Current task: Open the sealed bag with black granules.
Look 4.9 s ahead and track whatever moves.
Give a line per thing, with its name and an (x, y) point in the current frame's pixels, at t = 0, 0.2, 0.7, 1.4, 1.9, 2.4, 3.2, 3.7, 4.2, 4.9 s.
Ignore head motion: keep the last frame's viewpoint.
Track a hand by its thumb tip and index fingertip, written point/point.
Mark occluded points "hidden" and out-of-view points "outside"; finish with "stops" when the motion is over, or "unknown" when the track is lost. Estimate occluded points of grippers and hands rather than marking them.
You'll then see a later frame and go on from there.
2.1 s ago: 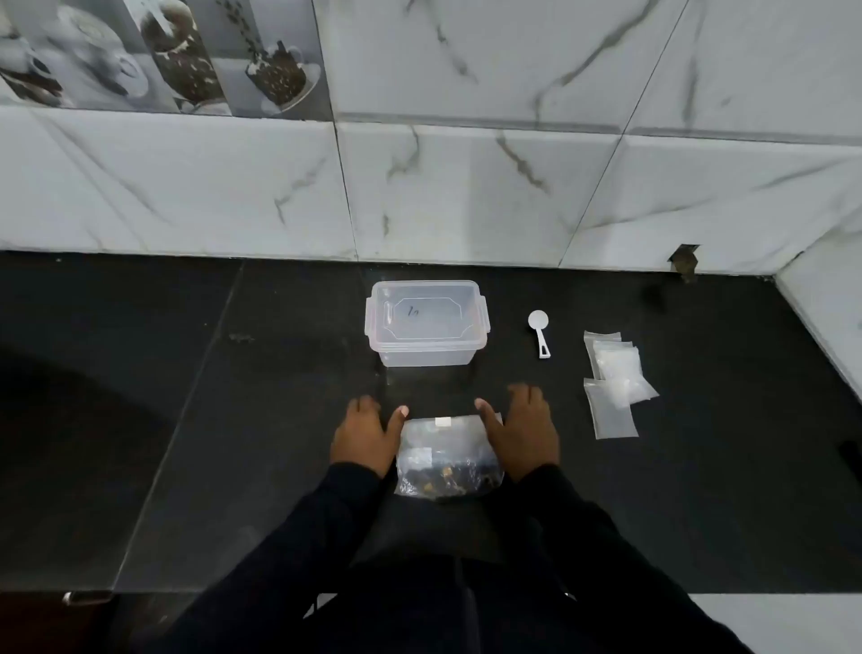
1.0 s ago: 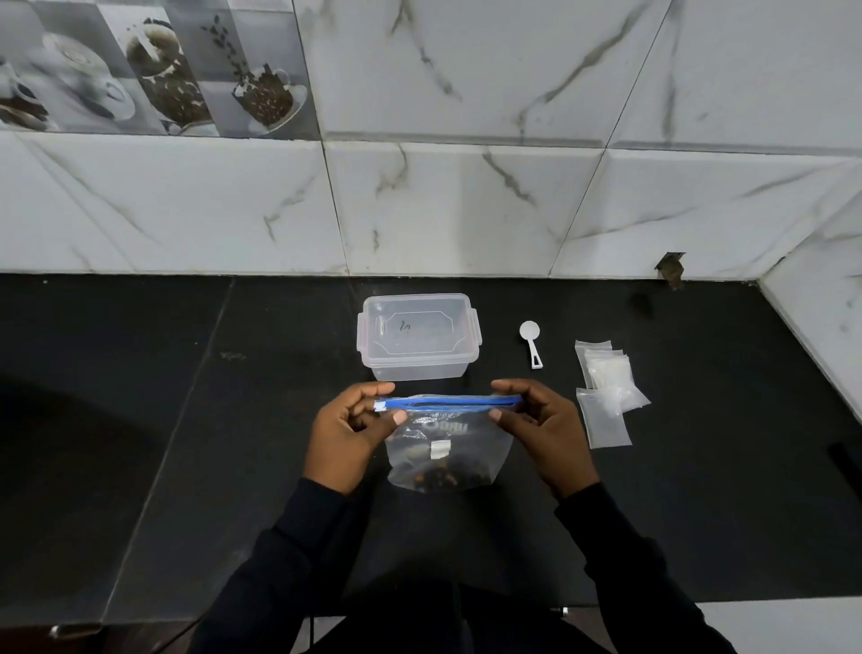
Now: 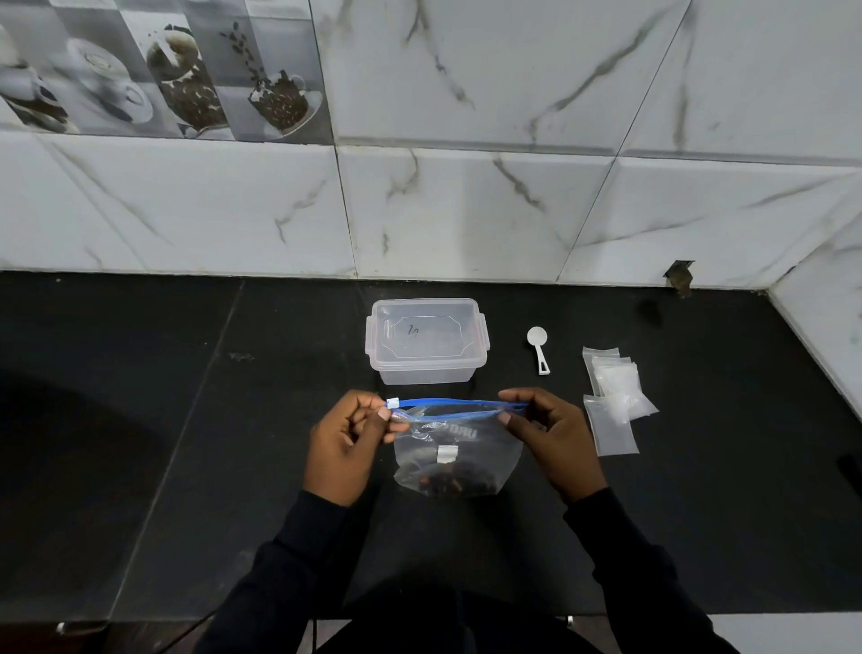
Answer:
clear bag with blue zipper and dark granules: (457, 446) (448, 447) (431, 472) (443, 446) (445, 452) (452, 444) (443, 439) (443, 431) (437, 436) (447, 439)
left hand: (382, 408)/(388, 414) (386, 406)/(389, 415) (383, 410)/(388, 419) (390, 406)/(367, 415) (404, 427)/(420, 433) (399, 445)/(427, 408) (412, 453)/(417, 446) (414, 432)/(428, 429) (415, 448)/(392, 414) (406, 461)/(425, 423)
right hand: (503, 418)/(502, 394) (459, 411)/(463, 376) (410, 419)/(401, 407) (498, 428)/(486, 423) (452, 421)/(474, 446) (483, 431)/(473, 404) (489, 436)/(479, 434) (464, 438)/(451, 434) (464, 445)/(463, 419) (466, 453)/(460, 441)

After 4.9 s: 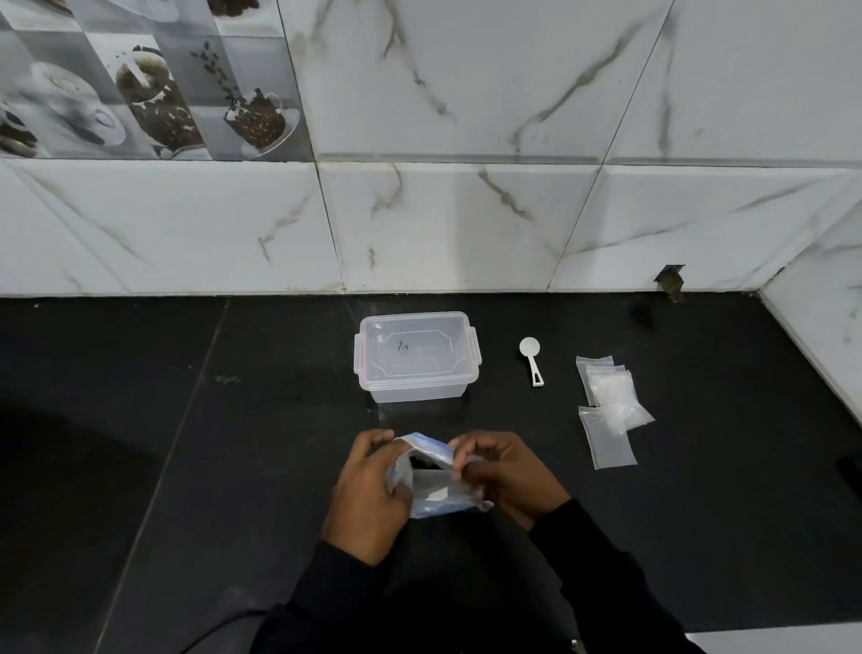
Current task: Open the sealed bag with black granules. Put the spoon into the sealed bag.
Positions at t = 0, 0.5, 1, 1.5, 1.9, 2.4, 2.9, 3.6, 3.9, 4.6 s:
clear bag with blue zipper and dark granules: (434, 479) (423, 480) (441, 474) (482, 455) (482, 455) (482, 455) (447, 469) (423, 474) (426, 470) (438, 454)
white plastic measuring spoon: (532, 359) (532, 359) (532, 359) (532, 359) (532, 359) (515, 344) (441, 474) hidden hidden (435, 458)
left hand: (397, 489)/(416, 447) (399, 481)/(410, 434) (415, 495)/(432, 450) (474, 461)/(460, 429) (609, 496)/(595, 483) (524, 471)/(520, 472) (405, 479)/(421, 463) (405, 485)/(431, 442) (429, 463)/(450, 425) (408, 464)/(424, 433)
right hand: (459, 478)/(453, 466) (456, 476)/(423, 451) (468, 474)/(442, 452) (527, 426)/(525, 415) (546, 392)/(549, 401) (508, 364)/(519, 369) (457, 464)/(460, 461) (433, 481)/(438, 459) (445, 461)/(458, 464) (445, 444)/(445, 447)

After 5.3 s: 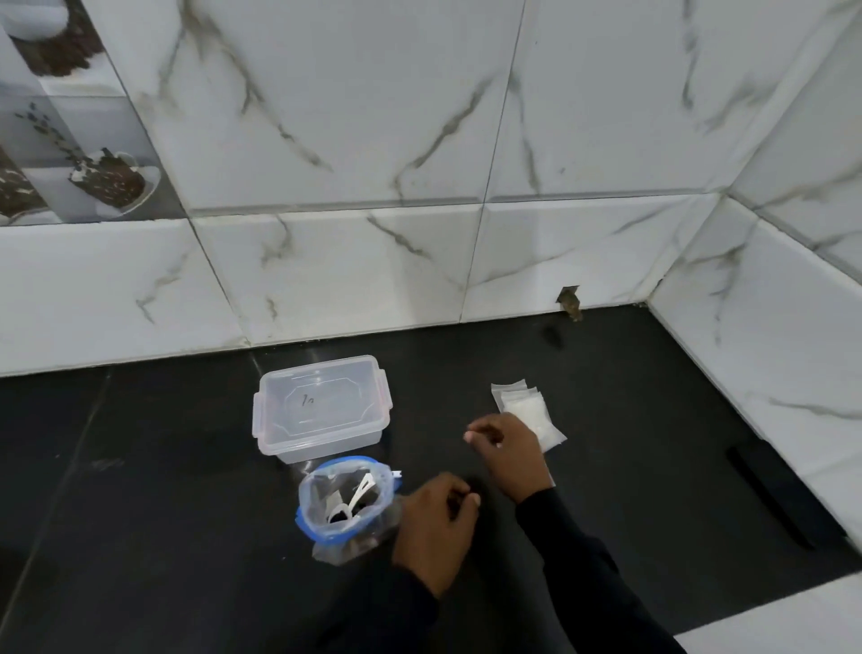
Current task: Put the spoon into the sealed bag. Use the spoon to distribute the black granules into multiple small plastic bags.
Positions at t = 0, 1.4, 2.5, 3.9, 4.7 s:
clear bag with blue zipper and dark granules: (349, 510) (349, 510) (359, 510) (336, 498) (336, 498)
white plastic measuring spoon: (354, 499) (354, 499) hidden (319, 483) (362, 479)
small clear plastic pouch: hidden (320, 404) (322, 563) (310, 522) (296, 584)
left hand: (475, 498)/(471, 498) (293, 418)/(322, 392) (303, 568)/(334, 534) (303, 512)/(314, 501) (300, 564)/(307, 562)
right hand: (469, 439)/(469, 436) (380, 386)/(383, 383) (383, 497)/(390, 509) (346, 516)/(348, 513) (379, 472)/(378, 470)

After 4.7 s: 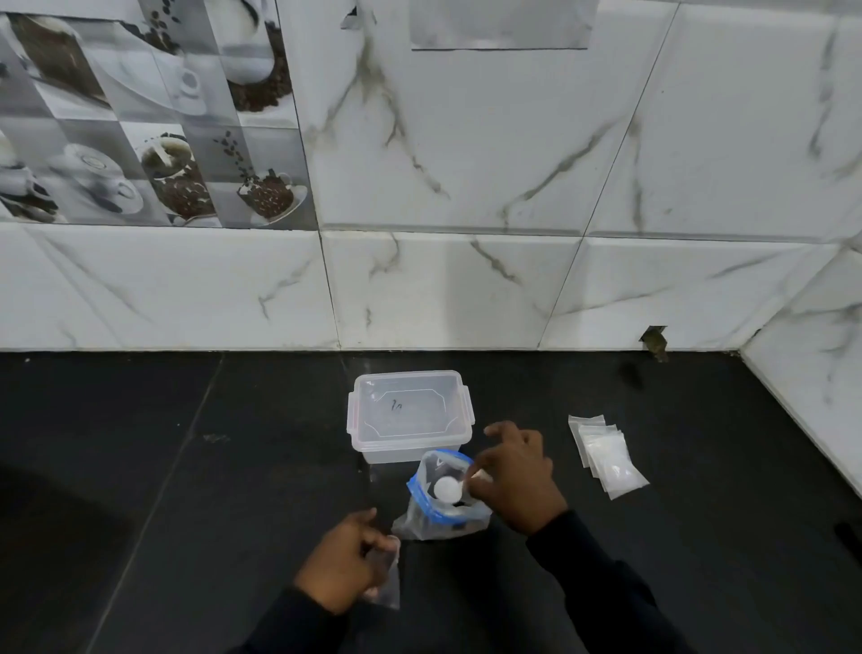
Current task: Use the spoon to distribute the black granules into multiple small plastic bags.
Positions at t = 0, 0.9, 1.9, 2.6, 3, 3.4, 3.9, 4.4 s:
clear bag with blue zipper and dark granules: (444, 500) (458, 497) (470, 511) stops
white plastic measuring spoon: (457, 487) (462, 505) (489, 494) (448, 487) (445, 489) (499, 493) hidden hidden
small clear plastic pouch: (385, 577) (417, 517) (417, 538) (443, 525) (439, 526) (419, 540) (412, 472) (497, 431)
left hand: (388, 559)/(393, 558) (403, 519)/(421, 495) (403, 531)/(421, 518) (433, 508)/(447, 493) (427, 510)/(441, 490) (406, 518)/(424, 506) (409, 450)/(418, 445) (483, 414)/(478, 424)
right hand: (469, 483)/(467, 481) (495, 497)/(492, 506) (506, 489)/(515, 505) (470, 519)/(471, 518) (466, 528)/(468, 517) (510, 486)/(523, 501) (417, 491)/(425, 480) (527, 392)/(532, 382)

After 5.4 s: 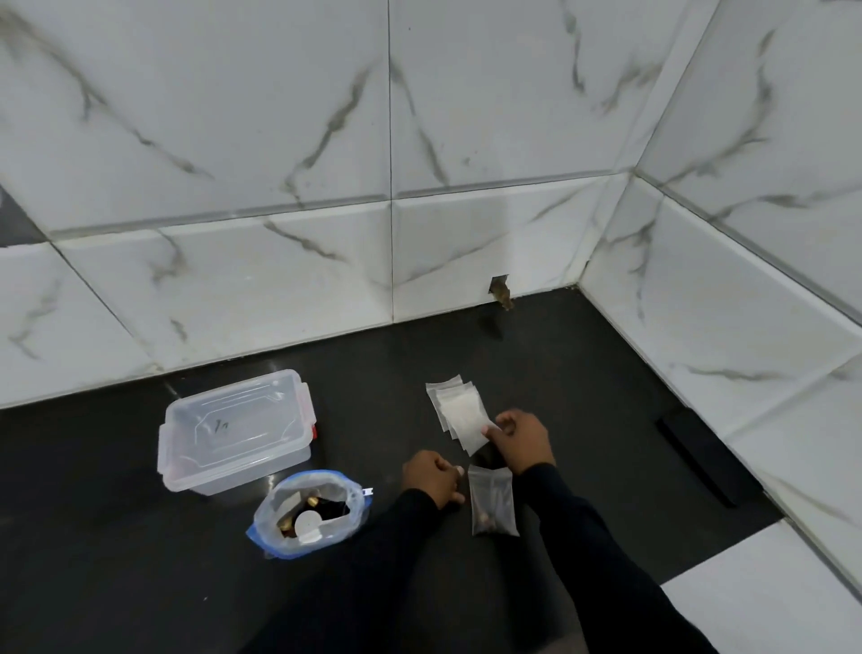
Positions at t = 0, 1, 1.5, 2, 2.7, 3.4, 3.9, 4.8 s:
clear bag with blue zipper and dark granules: (310, 515) (310, 515) (310, 515) (310, 515) (297, 511) (286, 516) (293, 526) (290, 521)
white plastic measuring spoon: (308, 526) (308, 526) (308, 526) (302, 524) (295, 501) (286, 473) (297, 511) (295, 502)
small clear plastic pouch: (470, 422) (371, 431) (259, 427) (248, 620) (254, 562) (243, 565) stops
left hand: (458, 473)/(452, 478) (351, 417)/(356, 439) (236, 424)/(262, 402) (246, 600)/(260, 587) (231, 550)/(258, 540) (223, 562)/(243, 536) (224, 570)/(249, 546) (222, 565)/(248, 535)
right hand: (483, 430)/(495, 434) (389, 448)/(389, 434) (286, 416)/(282, 411) (311, 516)/(328, 477) (318, 499)/(334, 486) (287, 493)/(290, 491) (308, 484)/(300, 487) (299, 496)/(305, 503)

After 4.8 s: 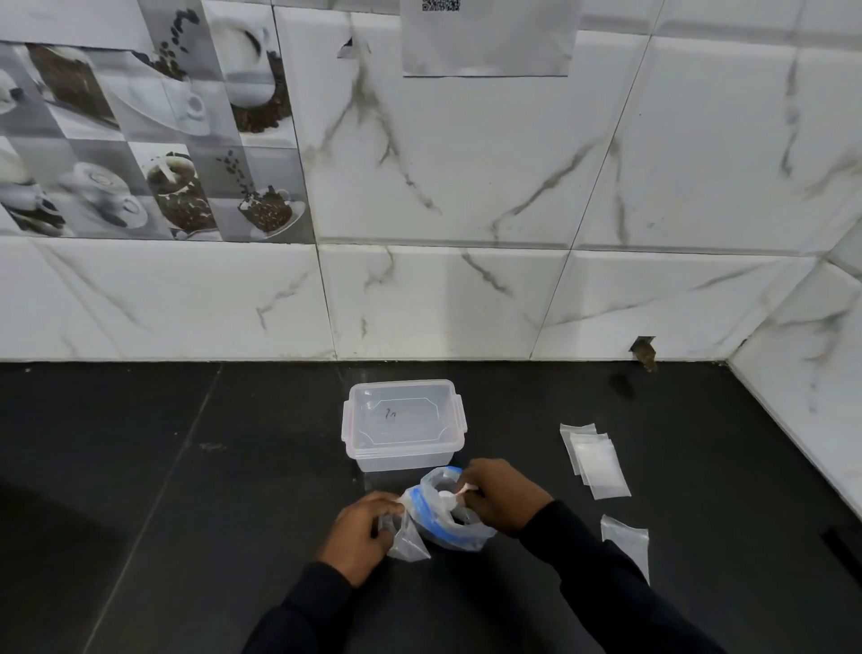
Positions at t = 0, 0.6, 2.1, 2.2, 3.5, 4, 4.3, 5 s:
clear bag with blue zipper and dark granules: (448, 512) (459, 519) (463, 501) stops
white plastic measuring spoon: (455, 496) hidden hidden hidden (463, 479) (444, 498) (444, 497) (455, 496)
small clear plastic pouch: (407, 538) (419, 516) (428, 551) (433, 539) (448, 523) (436, 523) (436, 524) (431, 589)
left hand: (385, 533)/(408, 514) (405, 493)/(417, 494) (417, 528)/(428, 537) (420, 518)/(432, 524) (427, 503)/(439, 496) (423, 510)/(427, 506) (428, 503)/(430, 501) (408, 587)/(418, 579)
right hand: (463, 492)/(463, 501) (473, 501)/(474, 518) (488, 534)/(489, 540) (482, 532)/(484, 544) (480, 496)/(484, 504) (463, 532)/(462, 525) (461, 536)/(463, 519) (464, 496)/(470, 494)

